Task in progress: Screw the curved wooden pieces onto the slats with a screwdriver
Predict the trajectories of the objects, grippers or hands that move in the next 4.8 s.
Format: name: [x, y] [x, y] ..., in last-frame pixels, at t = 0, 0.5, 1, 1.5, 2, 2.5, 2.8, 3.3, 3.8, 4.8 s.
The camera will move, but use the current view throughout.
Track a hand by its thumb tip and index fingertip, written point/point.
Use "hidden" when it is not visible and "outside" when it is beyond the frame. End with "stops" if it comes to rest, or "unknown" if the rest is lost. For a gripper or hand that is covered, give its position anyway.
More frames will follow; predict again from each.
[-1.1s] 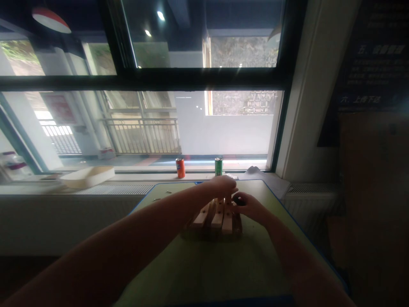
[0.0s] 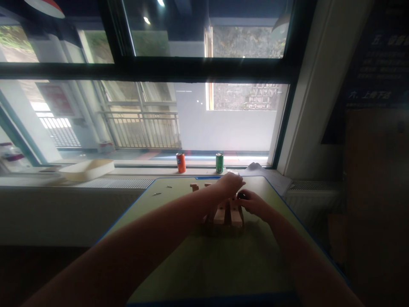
black-handled screwdriver: [243, 196] [245, 197] [245, 198] [247, 195] [248, 193] [249, 193] [256, 192] stops
small screw: [169, 187] [169, 187] [169, 187] [169, 187] [169, 187] [174, 180] [177, 176] hidden hidden [239, 182]
left hand: [235, 191]/[242, 185] [237, 193]/[244, 182] [247, 186]/[239, 185] [169, 187]/[167, 184] [170, 190]/[168, 187] [174, 191]/[172, 190] [179, 179]/[179, 182] [246, 188]/[244, 188] [236, 194]/[234, 194] [229, 174]/[229, 178]

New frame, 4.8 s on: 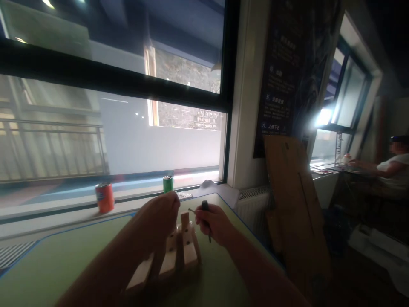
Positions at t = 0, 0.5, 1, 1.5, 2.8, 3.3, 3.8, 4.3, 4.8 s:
black-handled screwdriver: [206, 217] [205, 218] [201, 220] [200, 220] [197, 224] [195, 227] [195, 231] [192, 234] [197, 230]
left hand: [178, 204]/[178, 210] [191, 211]/[191, 210] [187, 222]/[184, 220] [188, 243]/[181, 240] unknown
right hand: [196, 212]/[196, 214] [196, 213]/[195, 215] [191, 225]/[187, 220] [192, 222]/[189, 217] [188, 228]/[186, 225] [189, 231]/[186, 230] [189, 234]/[187, 234] [188, 239]/[189, 239] [191, 235]/[189, 234]

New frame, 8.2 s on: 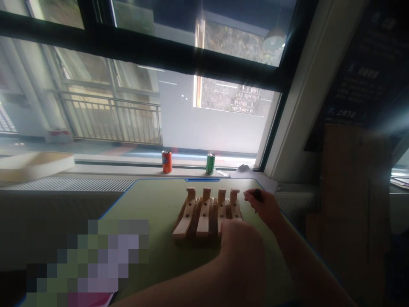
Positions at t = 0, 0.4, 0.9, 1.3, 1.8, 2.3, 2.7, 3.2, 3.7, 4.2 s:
black-handled screwdriver: [258, 195] [242, 173] [236, 186] [236, 186] [237, 187] [235, 189] [235, 187] [236, 191] stops
right hand: [245, 195]/[244, 195] [240, 178]/[237, 174] [234, 187]/[229, 183] [232, 188]/[230, 183] [233, 186]/[232, 183] [231, 188]/[231, 185] [229, 187]/[236, 185] [234, 188]/[240, 190] [233, 185]/[239, 191] [232, 184]/[238, 191]

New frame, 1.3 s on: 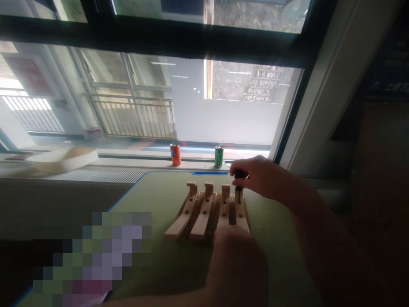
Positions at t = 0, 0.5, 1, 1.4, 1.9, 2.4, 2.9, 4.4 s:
black-handled screwdriver: [240, 182] [241, 184] [239, 186] [239, 183] [240, 189] [240, 192] [240, 190] [236, 188]
left hand: [247, 253]/[243, 251] [247, 252]/[245, 245] [249, 254]/[244, 254] [254, 258]/[243, 252] [250, 254]/[243, 255] [250, 254]/[243, 257] [252, 257]/[243, 257] [254, 260]/[246, 263]
right hand: [235, 184]/[233, 179] [236, 183]/[235, 179] [234, 185]/[235, 181] [232, 183]/[241, 181] [238, 185]/[245, 187] [236, 181]/[244, 188] [235, 180]/[243, 188] [232, 186]/[236, 186]

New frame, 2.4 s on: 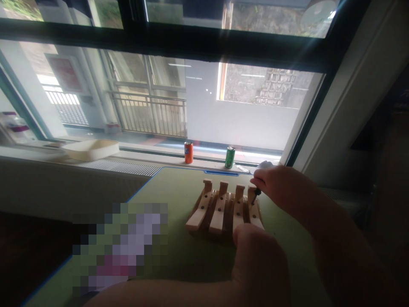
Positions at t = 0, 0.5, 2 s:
right hand: [254, 180]/[261, 188] [253, 180]/[259, 188] [250, 185]/[253, 185]

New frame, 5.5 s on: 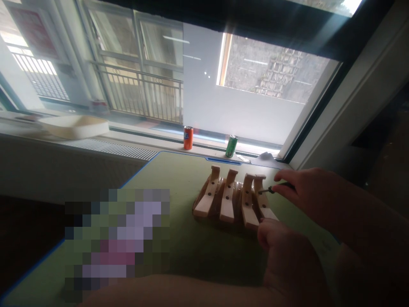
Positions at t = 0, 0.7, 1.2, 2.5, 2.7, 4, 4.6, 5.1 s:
black-handled screwdriver: [276, 188] [270, 183] [270, 180] [263, 172] [262, 171] [265, 179] [265, 183] [269, 179]
left hand: [305, 249]/[291, 237] [288, 239]/[285, 256] [285, 237]/[282, 252] [288, 238]/[283, 237] [287, 237]/[281, 239] [297, 252]/[294, 256] [300, 245]/[290, 232] [287, 244]/[279, 238]
right hand: [273, 184]/[276, 184] [273, 177]/[271, 181] [273, 172]/[273, 178] [260, 162]/[253, 158] [266, 162]/[252, 160] [258, 167]/[270, 175] [262, 170]/[272, 179] [264, 164]/[271, 175]

